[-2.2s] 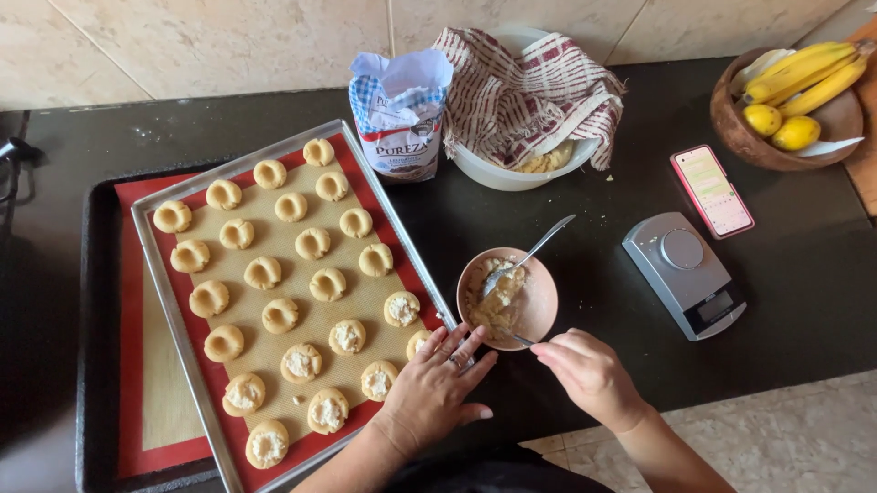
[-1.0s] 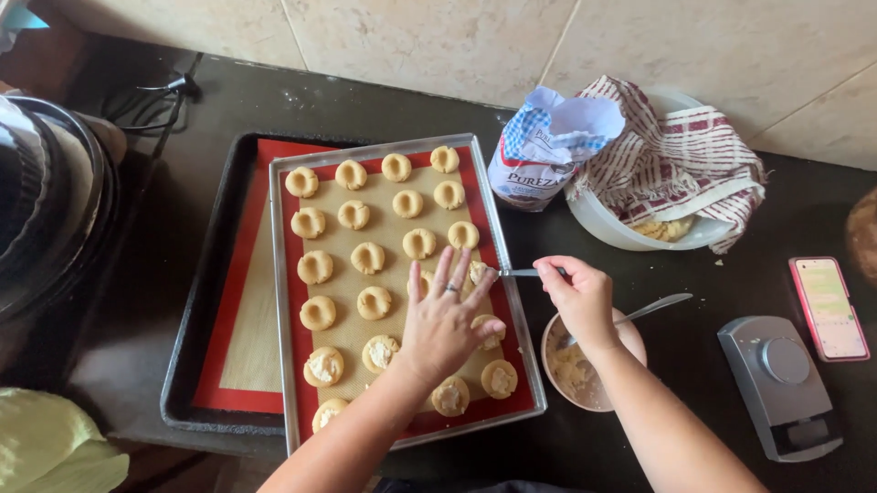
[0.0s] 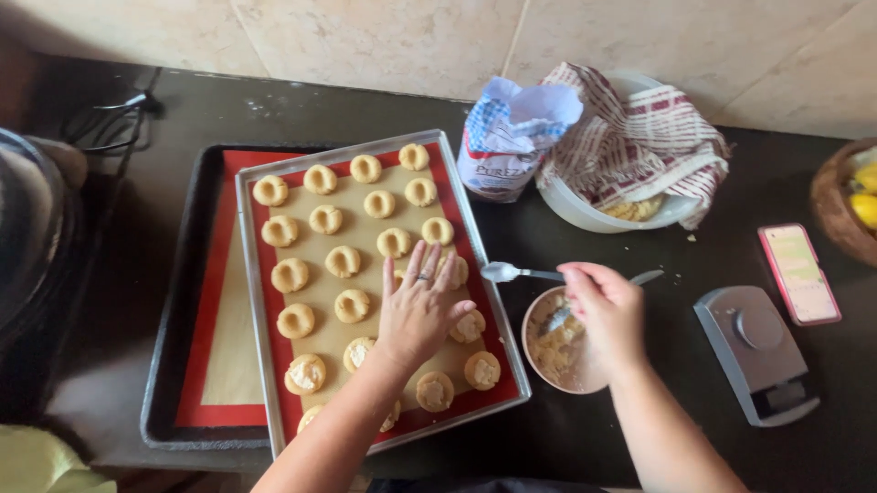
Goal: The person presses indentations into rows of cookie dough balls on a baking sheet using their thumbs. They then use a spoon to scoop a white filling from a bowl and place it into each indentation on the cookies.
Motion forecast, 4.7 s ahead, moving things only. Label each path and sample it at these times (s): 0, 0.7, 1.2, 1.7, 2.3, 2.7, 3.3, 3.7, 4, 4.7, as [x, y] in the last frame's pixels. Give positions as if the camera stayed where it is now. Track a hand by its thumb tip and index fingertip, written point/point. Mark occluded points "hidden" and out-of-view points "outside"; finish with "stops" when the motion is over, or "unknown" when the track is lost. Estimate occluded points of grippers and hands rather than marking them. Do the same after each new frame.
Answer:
small spoon with dark handle: [529, 273] [583, 376] [579, 330] [447, 280] [443, 286] [450, 280] [597, 362] [590, 382] [548, 317] [449, 287]
left hand: [478, 306]/[453, 255] [544, 438]/[557, 364] [446, 340]/[424, 283] [427, 327]/[401, 285] [436, 329]/[414, 290] [427, 325]/[405, 278] [525, 435]/[539, 373] [536, 444]/[548, 378] [452, 357]/[438, 300] [426, 333]/[410, 281]
right hand: [570, 271]/[565, 267] [608, 399]/[602, 388] [625, 344]/[617, 339] [478, 275]/[475, 274] [465, 293]/[460, 287] [479, 278]/[476, 275] [623, 385]/[621, 375] [626, 397]/[615, 389] [595, 324]/[589, 318] [480, 275]/[475, 274]

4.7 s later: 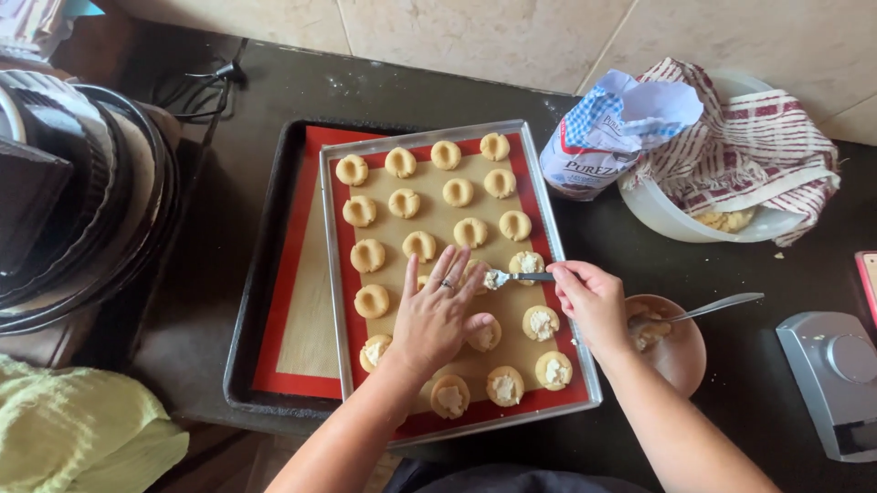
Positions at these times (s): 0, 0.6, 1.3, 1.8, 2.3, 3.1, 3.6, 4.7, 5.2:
small spoon with dark handle: [523, 277] [517, 277] [462, 283] [470, 292] [553, 295] [665, 390] [655, 342] [476, 285] [473, 285]
left hand: [500, 321]/[484, 267] [440, 316]/[424, 278] [459, 339]/[441, 288] [460, 333]/[439, 292] [460, 339]/[447, 288] [600, 448]/[613, 386] [528, 378]/[525, 330] [442, 331]/[420, 278] [432, 328]/[405, 277]
right hand: [557, 268]/[551, 267] [554, 271]/[545, 269] [497, 276]/[491, 275] [496, 296]/[493, 290] [595, 311]/[590, 305] [679, 411]/[676, 401] [708, 361]/[699, 351] [508, 272]/[503, 269] [504, 272]/[499, 271]

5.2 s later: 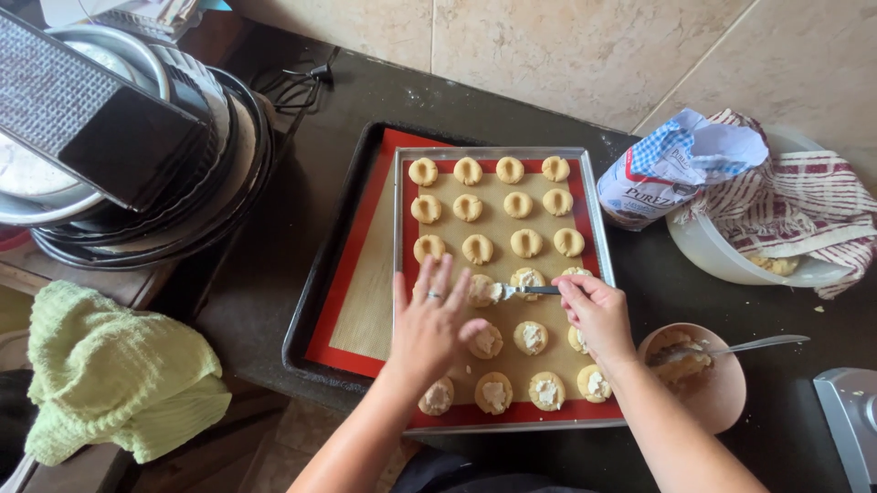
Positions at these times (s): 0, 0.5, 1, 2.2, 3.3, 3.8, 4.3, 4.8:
small spoon with dark handle: [530, 289] [492, 282] [462, 290] [717, 368] [675, 389] [609, 324] [468, 295] [474, 298]
left hand: [490, 323]/[468, 272] [462, 327]/[428, 290] [465, 331]/[437, 288] [499, 339]/[490, 290] [435, 351]/[426, 307] [428, 346]/[421, 299] [437, 331]/[423, 280] [441, 334]/[431, 284]
right hand: [563, 280]/[556, 279] [529, 275]/[521, 272] [481, 285]/[476, 283] [750, 399]/[738, 390] [708, 421]/[701, 412] [660, 342]/[647, 336] [497, 291]/[491, 287] [506, 296]/[500, 290]

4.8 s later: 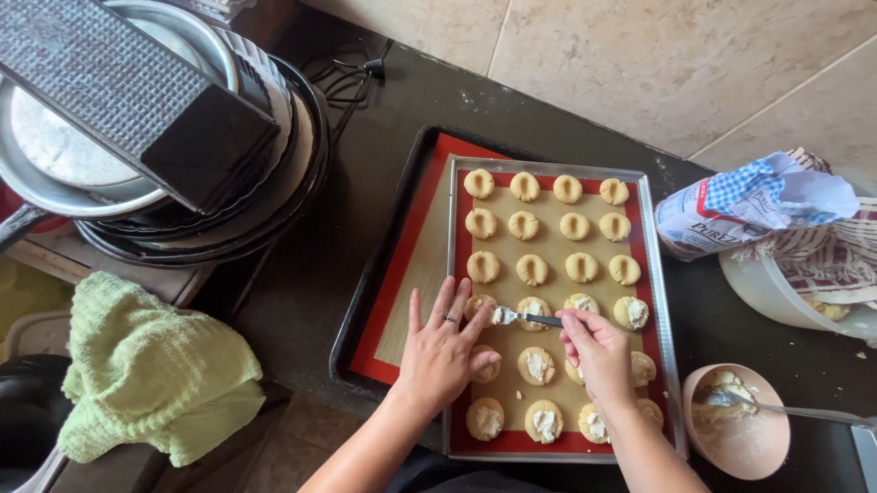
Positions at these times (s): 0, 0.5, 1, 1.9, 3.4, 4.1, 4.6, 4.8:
small spoon with dark handle: [530, 318] [534, 314] [521, 270] [655, 307] [773, 462] [753, 442] [670, 280] [664, 272]
left hand: [500, 354]/[491, 301] [498, 355]/[485, 298] [518, 317]/[495, 267] [510, 300]/[501, 260] outside/[707, 448] [656, 454]/[679, 397] [642, 306]/[641, 257] [652, 317]/[653, 268]
right hand: [566, 320]/[558, 312] [573, 318]/[564, 309] [548, 271]/[543, 268] [704, 339]/[702, 328] [791, 490]/[795, 480] [803, 482]/[791, 469] [711, 287]/[705, 284] [701, 271]/[697, 271]

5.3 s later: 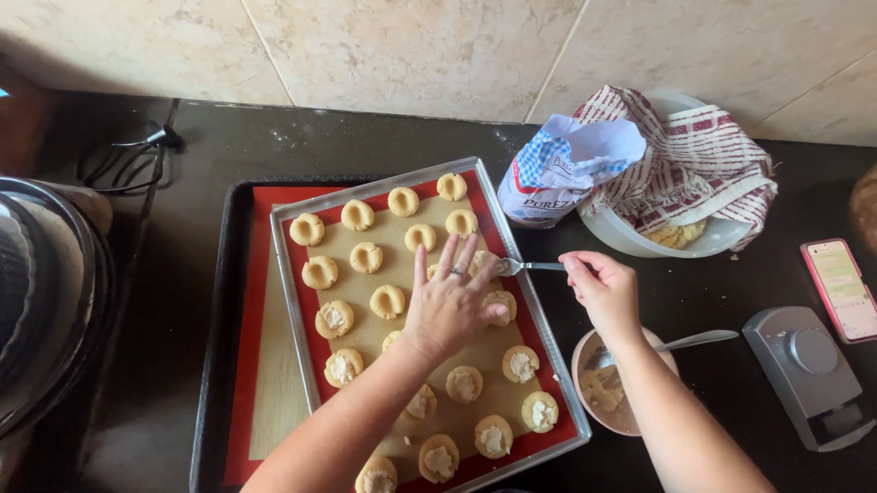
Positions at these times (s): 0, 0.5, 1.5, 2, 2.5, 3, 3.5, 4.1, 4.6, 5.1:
small spoon with dark handle: [536, 266] [534, 269] [637, 419] [572, 313] [471, 280] [474, 278] [663, 350] [641, 423] [634, 387] [426, 299]
left hand: [515, 312]/[497, 259] [502, 298]/[487, 250] [592, 481]/[617, 409] [453, 343]/[433, 291] [469, 327]/[444, 280] [451, 319]/[431, 273] [492, 364]/[495, 301] [576, 492]/[595, 431] [497, 433]/[511, 381] [389, 345]/[373, 298]
right hand: [572, 260]/[565, 258] [571, 266]/[565, 262] [675, 439]/[662, 427] [623, 319]/[617, 313] [485, 273]/[487, 270] [508, 271]/[504, 270] [714, 368]/[706, 358] [669, 444]/[664, 434] [684, 406]/[676, 397] [454, 286]/[453, 283]

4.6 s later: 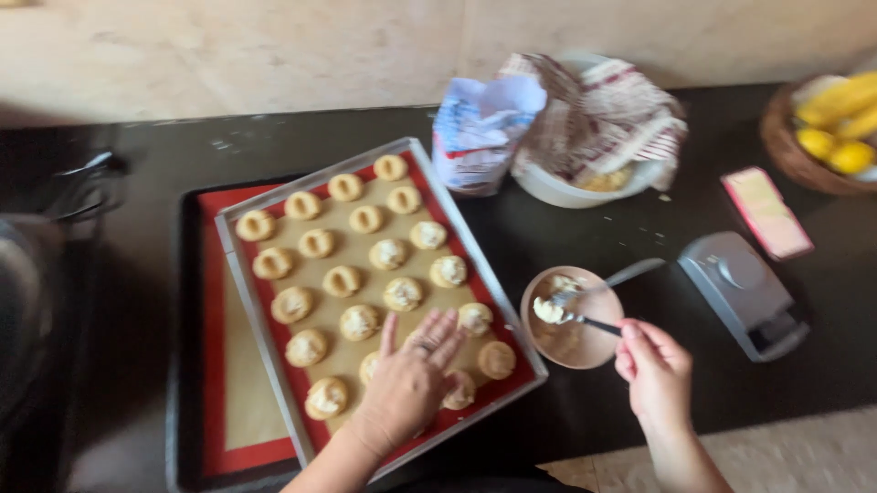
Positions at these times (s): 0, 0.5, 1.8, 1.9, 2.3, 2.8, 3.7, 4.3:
small spoon with dark handle: [584, 320] [380, 270] [387, 276] [387, 276] [387, 274] [390, 257] [351, 225] [595, 284]
left hand: [459, 379]/[465, 329] [349, 314]/[327, 272] [353, 315]/[333, 281] [353, 306]/[333, 266] [359, 313]/[339, 274] [348, 303]/[325, 263] [345, 267]/[322, 237] [448, 321]/[434, 244]
right hand: [628, 328]/[622, 323] [404, 252]/[404, 251] [415, 264]/[411, 261] [417, 263]/[413, 261] [417, 262]/[413, 260] [418, 244]/[412, 245] [374, 217]/[371, 214] [638, 297]/[633, 287]

